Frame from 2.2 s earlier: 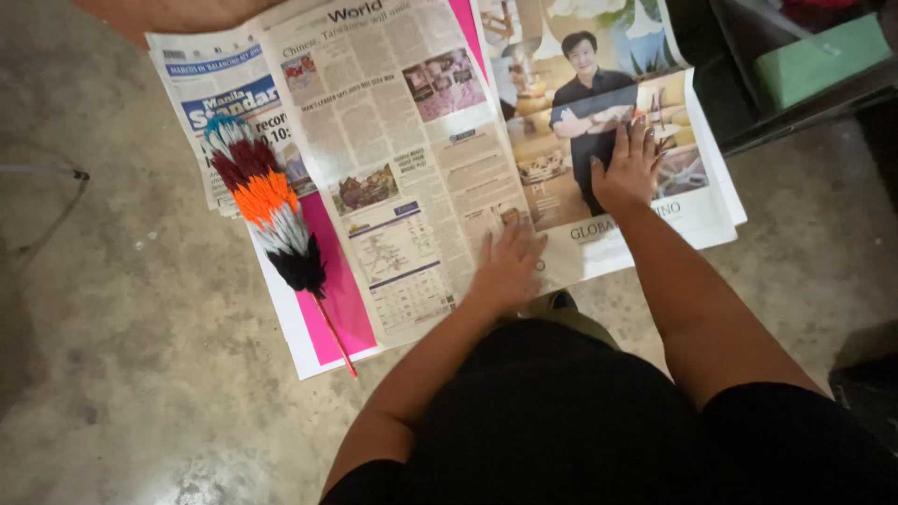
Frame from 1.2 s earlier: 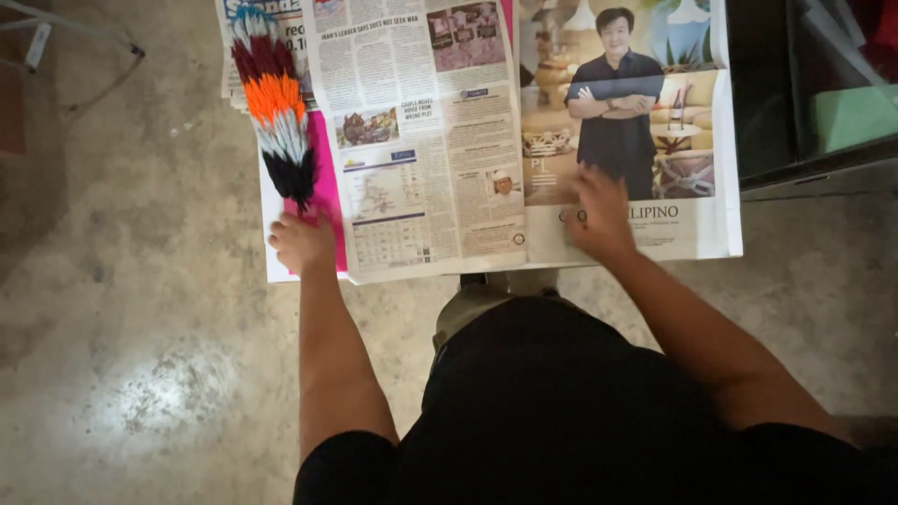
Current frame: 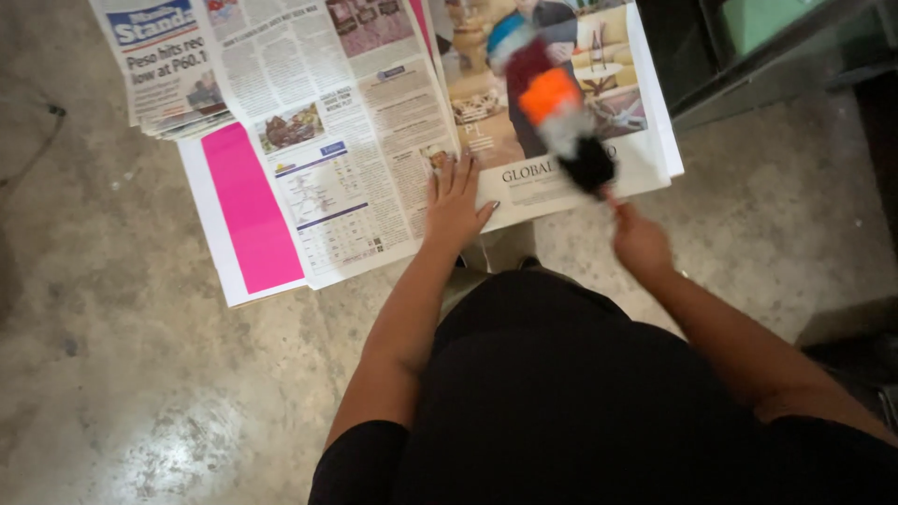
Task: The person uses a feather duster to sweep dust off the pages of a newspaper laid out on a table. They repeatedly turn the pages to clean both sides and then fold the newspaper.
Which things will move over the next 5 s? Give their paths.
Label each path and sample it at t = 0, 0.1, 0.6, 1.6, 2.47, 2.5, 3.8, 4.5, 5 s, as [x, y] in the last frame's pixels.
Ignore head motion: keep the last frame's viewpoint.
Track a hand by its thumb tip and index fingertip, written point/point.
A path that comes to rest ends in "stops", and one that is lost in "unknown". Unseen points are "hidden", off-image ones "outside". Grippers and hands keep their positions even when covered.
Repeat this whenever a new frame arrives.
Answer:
multicolored feather duster: [557, 107] [599, 96] [552, 100] [471, 5] [265, 207] [261, 203] [293, 35] [185, 160] [171, 154]
open newspaper: [446, 109] [446, 109] [446, 109] [446, 109] [446, 109] [446, 109] [446, 109] [446, 109] [419, 61]
left hand: [493, 205]/[476, 160] [495, 205]/[476, 160] [502, 212]/[481, 166] [494, 202]/[465, 167] [325, 280]/[327, 286] [326, 280]/[324, 285] [294, 155]/[291, 154] [237, 241]/[235, 251] [267, 161]/[231, 154]
right hand: [620, 220]/[620, 220] [647, 213]/[650, 213] [630, 202]/[624, 197] [523, 155]/[519, 149] [491, 164]/[494, 157] [490, 164]/[492, 157] [507, 162]/[513, 173] [510, 157]/[515, 162] [632, 97]/[659, 81]

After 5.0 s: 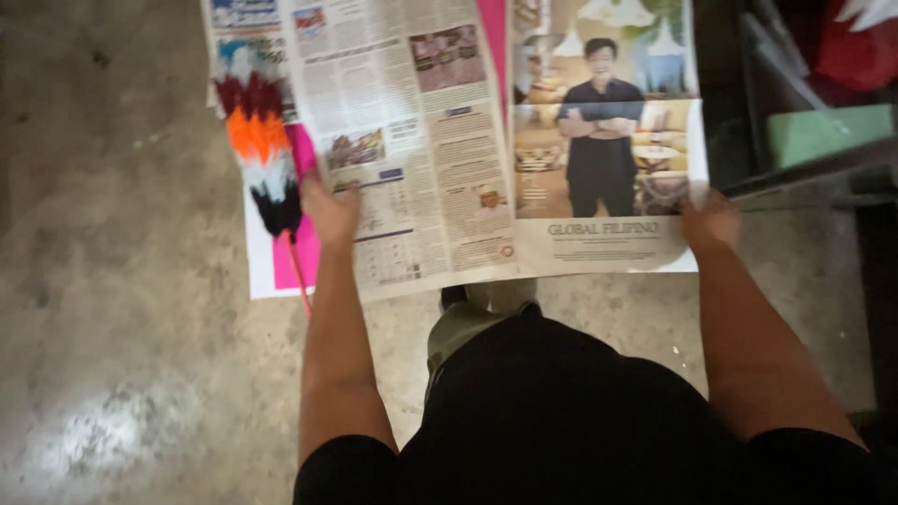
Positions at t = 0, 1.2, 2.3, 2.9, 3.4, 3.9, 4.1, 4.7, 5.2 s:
open newspaper: [505, 126] [496, 113] [508, 135] [534, 141] [561, 135] [525, 136] [520, 137] [522, 145] [523, 146]
left hand: [350, 186]/[320, 174] [316, 95]/[296, 78] [586, 287]/[599, 245] [613, 264]/[614, 213] [456, 123]/[449, 138] [349, 149]/[348, 152] [354, 163]/[351, 158] [348, 158]/[348, 160] [353, 161]/[336, 150]
right hand: [688, 200]/[714, 191] [693, 96]/[705, 103] [697, 113]/[707, 123] [697, 143]/[682, 138] [570, 162]/[565, 136] [572, 152]/[575, 115] [565, 143]/[574, 109] [522, 165]/[528, 124] [512, 177]/[512, 138]

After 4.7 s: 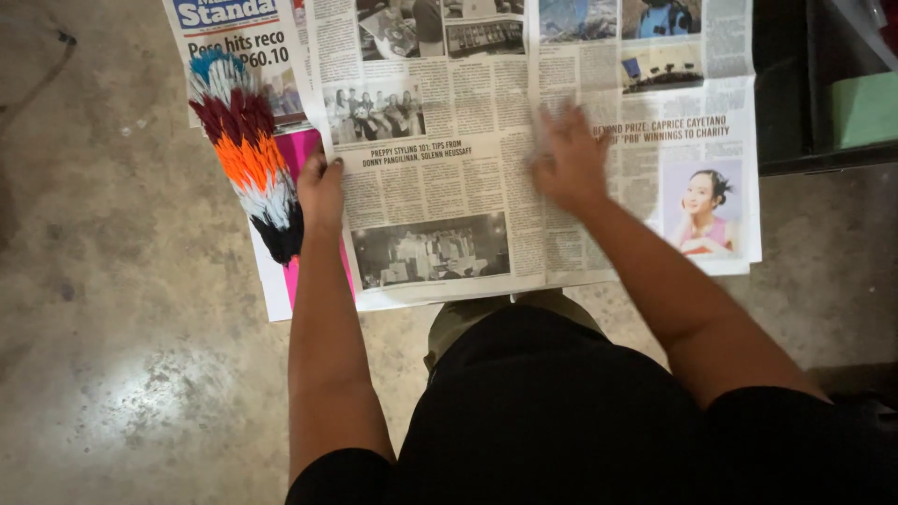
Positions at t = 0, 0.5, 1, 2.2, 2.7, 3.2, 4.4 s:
multicolored feather duster: [258, 177] [258, 177] [264, 172] [657, 147] [606, 181] [614, 179] [585, 89]
open newspaper: [533, 137] [534, 138] [558, 169] stops
left hand: [339, 164]/[339, 165] [344, 163]/[324, 154] [305, 215]/[269, 211] [567, 279]/[566, 225] [576, 261]/[572, 215] [579, 270]/[560, 215] [567, 220]/[554, 126]
right hand: [534, 161]/[539, 112] [523, 173]/[521, 129] [538, 261]/[534, 226] [664, 267]/[658, 262] [642, 294]/[640, 291] [653, 296]/[655, 291] [630, 205]/[625, 203]

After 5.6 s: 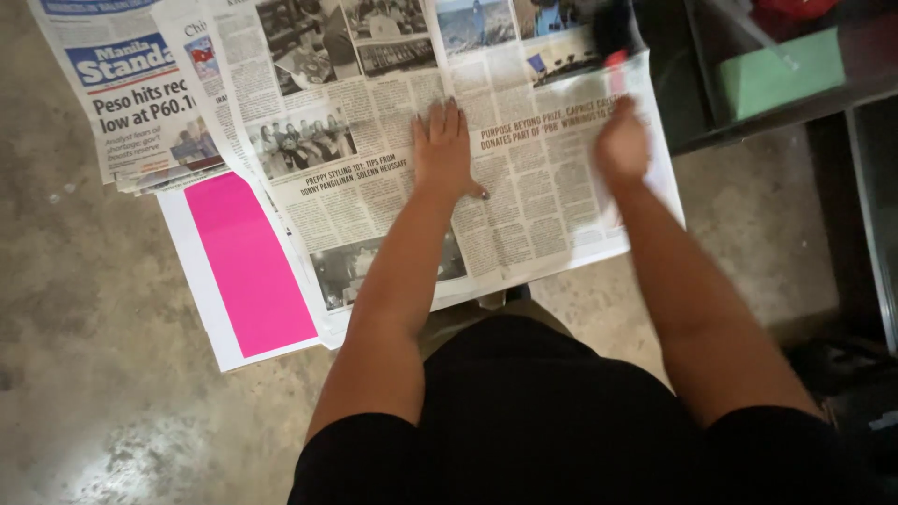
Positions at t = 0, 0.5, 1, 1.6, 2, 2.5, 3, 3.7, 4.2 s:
multicolored feather duster: [610, 31] [553, 48] [412, 165] [395, 207] [277, 253] [393, 47] [297, 43] [156, 127] [129, 142]
open newspaper: [452, 133] [452, 133] [452, 133] [452, 133] [452, 133] [452, 133] [452, 133] [452, 133] [428, 107]
left hand: [481, 199]/[458, 112] [509, 240]/[497, 203] [439, 250]/[436, 244] [400, 300]/[383, 293] [333, 320]/[322, 314] [382, 155]/[375, 139] [309, 161]/[307, 150] [222, 230]/[222, 240] [327, 223]/[275, 215]
right hand: [622, 111]/[619, 110] [561, 134]/[562, 128] [499, 247]/[491, 230] [479, 248]/[463, 226] [480, 245]/[462, 224] [484, 254]/[462, 231] [484, 250]/[467, 231] [538, 203]/[542, 186] [635, 166]/[660, 161]

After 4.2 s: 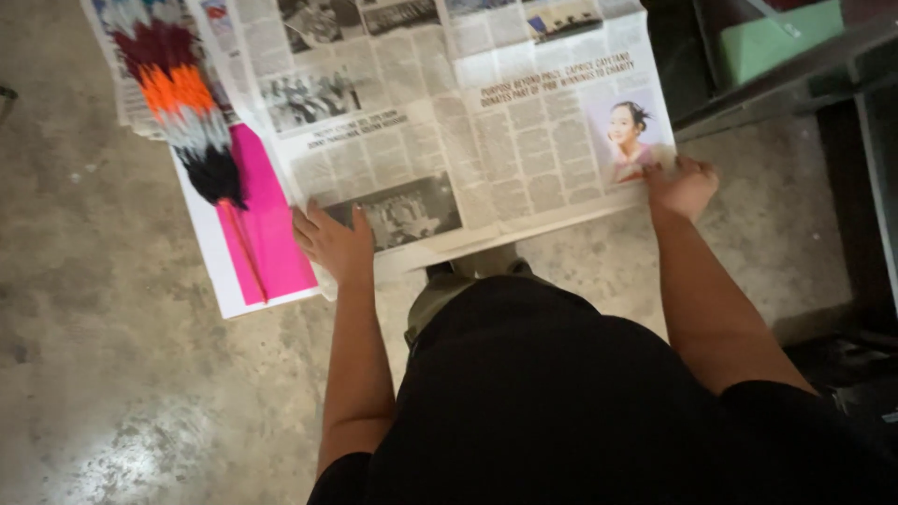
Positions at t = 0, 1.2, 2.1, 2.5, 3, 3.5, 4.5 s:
open newspaper: [456, 105] [479, 108] [468, 129] [480, 130] [497, 140] [491, 126] [491, 126]
left hand: [359, 214]/[313, 204] [315, 159]/[290, 159] [276, 149]/[270, 152] [280, 141]/[278, 141] [290, 123]/[285, 129] [395, 90]/[378, 53] outside
right hand: [654, 164]/[678, 159] [688, 108]/[676, 94] [434, 79]/[447, 58] [398, 116]/[414, 76] [452, 152]/[466, 112] [469, 217]/[467, 165] [499, 217]/[502, 176]

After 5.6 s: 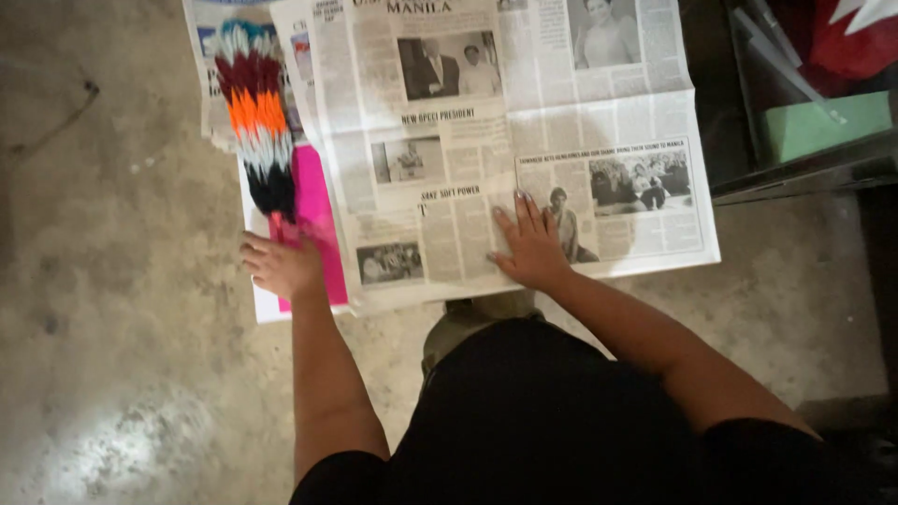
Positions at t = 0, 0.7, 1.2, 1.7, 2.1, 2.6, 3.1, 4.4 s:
multicolored feather duster: [260, 130] [460, 97] [532, 196] [677, 157] [656, 177] [553, 95] [698, 83] [513, 160]
left hand: [305, 238]/[252, 233] [531, 228]/[530, 207] [550, 254]/[528, 212] [552, 253]/[528, 203] [557, 257]/[531, 207] [555, 227]/[535, 164] [557, 242]/[539, 166] [500, 283]/[488, 271]
right hand: [493, 254]/[497, 209] [536, 262]/[535, 232] [613, 307]/[608, 300] [682, 300]/[680, 293] [686, 305]/[690, 303] [598, 222]/[599, 211] [696, 198]/[704, 190] [565, 271]/[562, 249]

